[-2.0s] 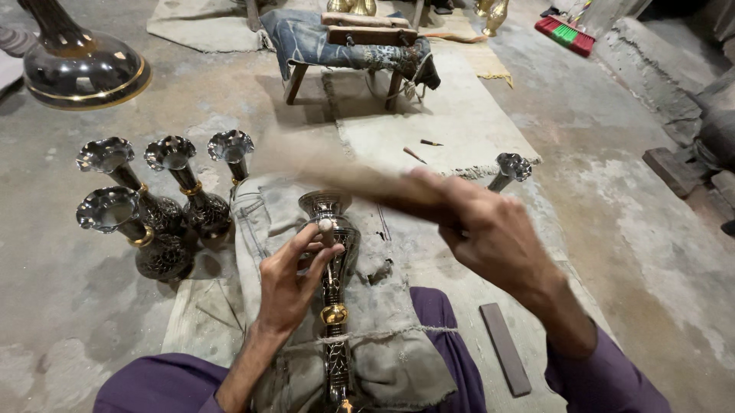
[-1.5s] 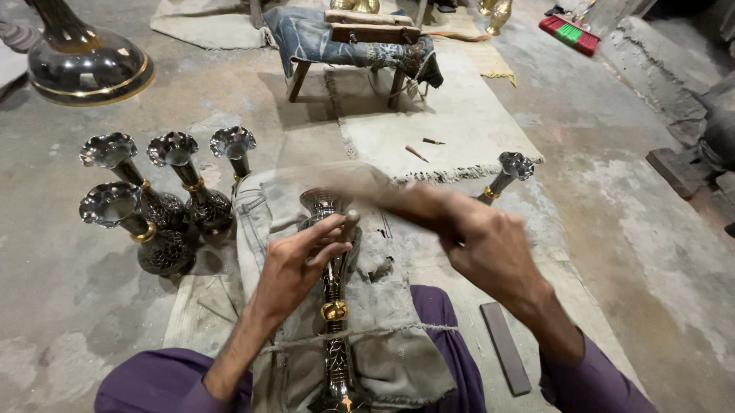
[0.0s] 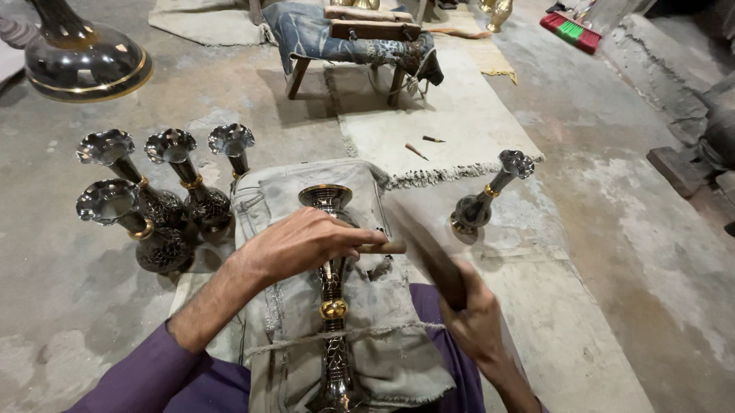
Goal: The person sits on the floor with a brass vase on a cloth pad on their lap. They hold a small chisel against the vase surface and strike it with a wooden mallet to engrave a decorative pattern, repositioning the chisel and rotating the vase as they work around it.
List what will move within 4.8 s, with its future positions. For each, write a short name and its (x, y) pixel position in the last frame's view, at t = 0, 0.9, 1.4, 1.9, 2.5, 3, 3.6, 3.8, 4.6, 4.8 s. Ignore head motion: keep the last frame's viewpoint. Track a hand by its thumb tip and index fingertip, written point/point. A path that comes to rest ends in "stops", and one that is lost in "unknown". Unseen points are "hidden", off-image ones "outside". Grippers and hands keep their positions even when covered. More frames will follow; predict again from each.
long wooden mallet: (436, 262) (475, 196) (406, 182) (414, 174) (397, 200) (346, 164) (369, 196) (416, 188) (435, 250) (438, 245)
small chisel: (381, 248) (350, 224) (341, 222) (338, 221) (327, 212) (327, 218) (341, 222) (352, 218) (377, 227) (380, 237)
left hand: (356, 251)/(385, 233) (337, 245)/(342, 215) (338, 246)/(336, 212) (336, 248)/(333, 213) (335, 235)/(323, 200) (332, 236)/(322, 206) (345, 236)/(341, 208) (343, 239)/(347, 206) (357, 247)/(380, 216) (358, 249)/(383, 226)
right hand: (443, 295)/(451, 269) (450, 245)/(471, 204) (437, 218)/(435, 167) (428, 205)/(432, 155) (449, 221)/(426, 187) (418, 200)/(391, 143) (442, 202)/(403, 176) (442, 224)/(429, 176) (441, 287)/(443, 240) (450, 287)/(453, 243)

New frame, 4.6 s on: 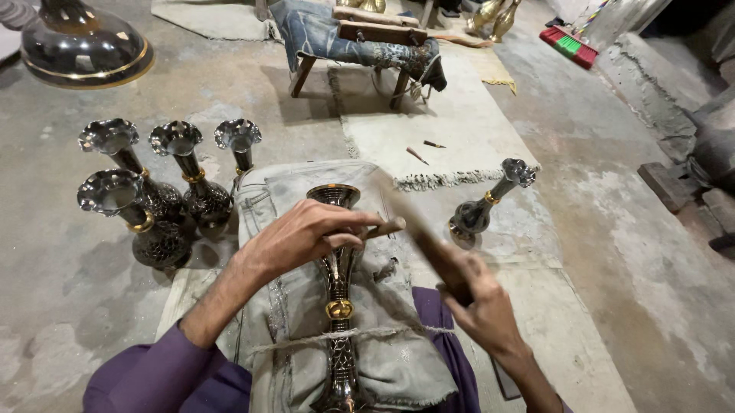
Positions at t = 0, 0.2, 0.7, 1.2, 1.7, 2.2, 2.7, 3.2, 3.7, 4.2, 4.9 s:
long wooden mallet: (436, 255) (439, 250) (448, 264) (457, 230) (414, 210) (393, 208) (382, 196) (379, 227) (339, 396) (473, 304) (431, 163)
small chisel: (382, 229) (385, 239) (390, 249) (370, 230) (347, 222) (334, 226) (332, 222) (269, 234) (276, 206) (340, 199) (340, 206)
left hand: (362, 249)/(386, 219) (362, 251)/(388, 228) (353, 246)/(391, 237) (351, 247)/(368, 224) (341, 239)/(344, 208) (332, 242)/(329, 214) (333, 244)/(329, 213) (287, 241)/(271, 230) (292, 227)/(274, 198) (344, 226)/(342, 191) (345, 228)/(337, 195)
right hand: (441, 291)/(445, 245) (449, 292)/(454, 248) (460, 294)/(464, 273) (473, 266)/(487, 237) (478, 234)/(447, 194) (443, 226)/(402, 184) (437, 217)/(403, 181) (415, 274)/(405, 246) (380, 386)/(372, 366) (423, 357)/(434, 330) (462, 219)/(463, 167)

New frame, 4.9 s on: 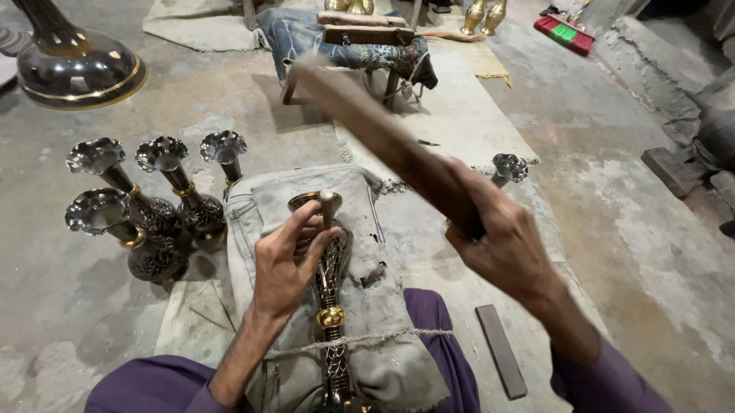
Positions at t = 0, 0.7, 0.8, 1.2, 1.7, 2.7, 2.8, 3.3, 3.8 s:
long wooden mallet: (413, 164) (408, 168) (421, 192) (467, 197) (413, 268) (431, 231) (452, 213) (412, 192) (395, 197)
small chisel: (327, 212) (337, 210) (345, 216) (362, 221) (377, 228) (367, 222) (362, 218) (341, 213) (333, 221)
left hand: (334, 234)/(324, 201) (337, 234)/(335, 205) (341, 237)/(343, 207) (345, 245)/(359, 212) (354, 246)/(378, 222) (350, 244)/(365, 214) (346, 241)/(359, 207) (335, 235)/(335, 204) (331, 240)/(326, 214)
right hand: (449, 219)/(445, 166) (443, 213)/(432, 153) (444, 220)/(431, 171) (451, 252)/(453, 213) (441, 304)/(431, 252) (457, 259)/(460, 222) (458, 250)/(470, 207) (447, 221)/(439, 172) (442, 215)/(414, 170)

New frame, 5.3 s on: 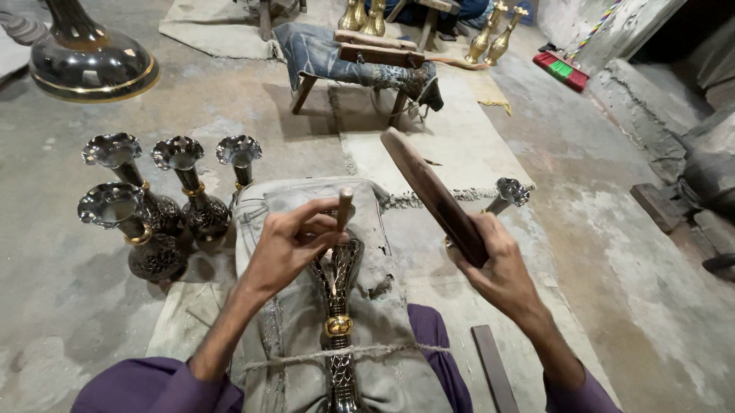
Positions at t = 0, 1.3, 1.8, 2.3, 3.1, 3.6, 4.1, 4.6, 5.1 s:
long wooden mallet: (442, 206) (426, 222) (431, 205) (424, 170) (406, 172) (364, 162) (375, 152) (432, 183) (442, 192)
small chisel: (343, 212) (367, 226) (340, 216) (332, 216) (311, 224) (304, 231) (318, 215) (336, 215) (359, 205)
left hand: (341, 238)/(346, 203) (353, 246)/(366, 219) (339, 238)/(340, 205) (338, 239)/(331, 205) (330, 240)/(309, 219) (328, 241)/(303, 223) (335, 237)/(319, 210) (341, 242)/(336, 206) (349, 231)/(357, 195)
right hand: (447, 254)/(456, 217) (462, 252)/(460, 204) (467, 228)/(445, 171) (465, 191)/(432, 151) (444, 186)/(399, 143) (410, 172)/(368, 144) (426, 167)/(384, 144) (450, 199)/(418, 156) (462, 238)/(456, 183)

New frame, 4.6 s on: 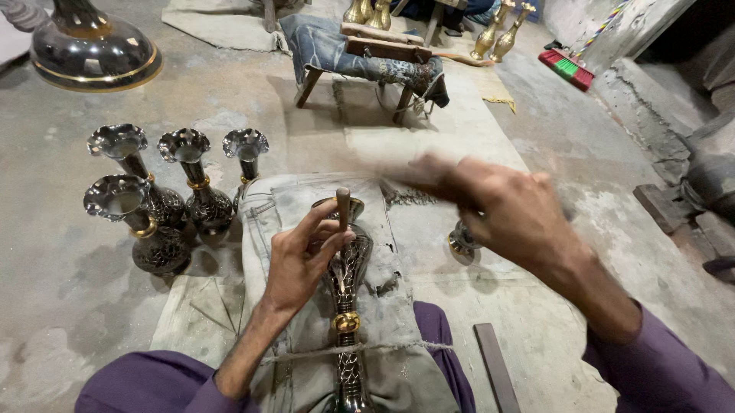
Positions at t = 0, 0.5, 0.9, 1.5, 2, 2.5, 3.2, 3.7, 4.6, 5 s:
long wooden mallet: (442, 181) (450, 190) (454, 234) (471, 224) (479, 207) (453, 136) (412, 149) (411, 163) (437, 165) (444, 179)
small chisel: (343, 211) (367, 202) (390, 222) (387, 218) (379, 208) (356, 197) (325, 204) (329, 206) (364, 202) (371, 209)
left hand: (348, 238)/(343, 202) (356, 228)/(365, 192) (366, 240)/(394, 214) (368, 241)/(391, 211) (362, 235)/(380, 197) (347, 223)/(355, 189) (343, 224)/(326, 198) (345, 224)/(329, 198) (358, 230)/(363, 193) (357, 237)/(370, 200)
right hand: (460, 198)/(429, 153) (470, 237)/(465, 182) (466, 274)/(466, 229) (466, 270)/(471, 224) (471, 243)/(471, 195) (476, 200)/(452, 134) (457, 168)/(425, 125) (443, 157)/(398, 132) (471, 206)/(456, 166) (472, 219)/(465, 182)

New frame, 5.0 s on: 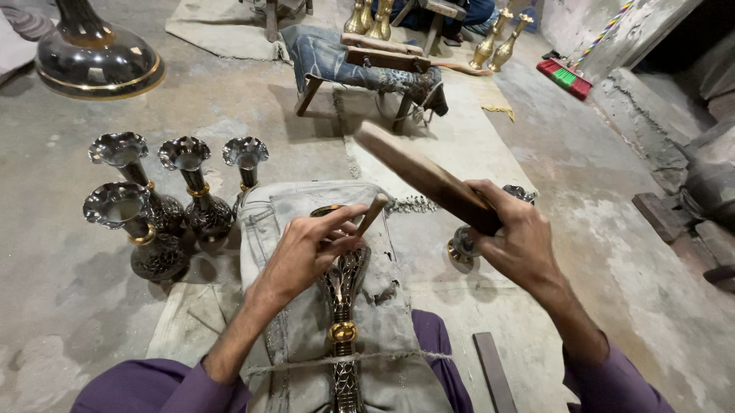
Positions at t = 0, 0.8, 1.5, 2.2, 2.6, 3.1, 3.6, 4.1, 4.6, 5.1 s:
long wooden mallet: (442, 187) (451, 220) (460, 201) (415, 130) (402, 138) (368, 139) (398, 142) (422, 150) (444, 162) (394, 151)
small chisel: (370, 217) (343, 200) (368, 214) (327, 207) (319, 212) (309, 221) (313, 217) (324, 208) (313, 212) (301, 219)
left hand: (355, 244)/(368, 207) (344, 229)/(342, 189) (353, 240)/(371, 203) (339, 233)/(326, 200) (335, 236)/(319, 206) (331, 239)/(308, 212) (337, 234)/(311, 206) (339, 229)/(324, 202) (327, 230)/(315, 203) (323, 237)/(294, 210)
right hand: (470, 227)/(463, 191) (464, 262)/(465, 215) (492, 233)/(482, 183) (455, 161)/(425, 100) (442, 151)/(387, 111) (426, 154)/(375, 117) (435, 144)/(380, 113) (443, 158)/(398, 124) (484, 177)/(442, 138) (424, 153)/(376, 125)

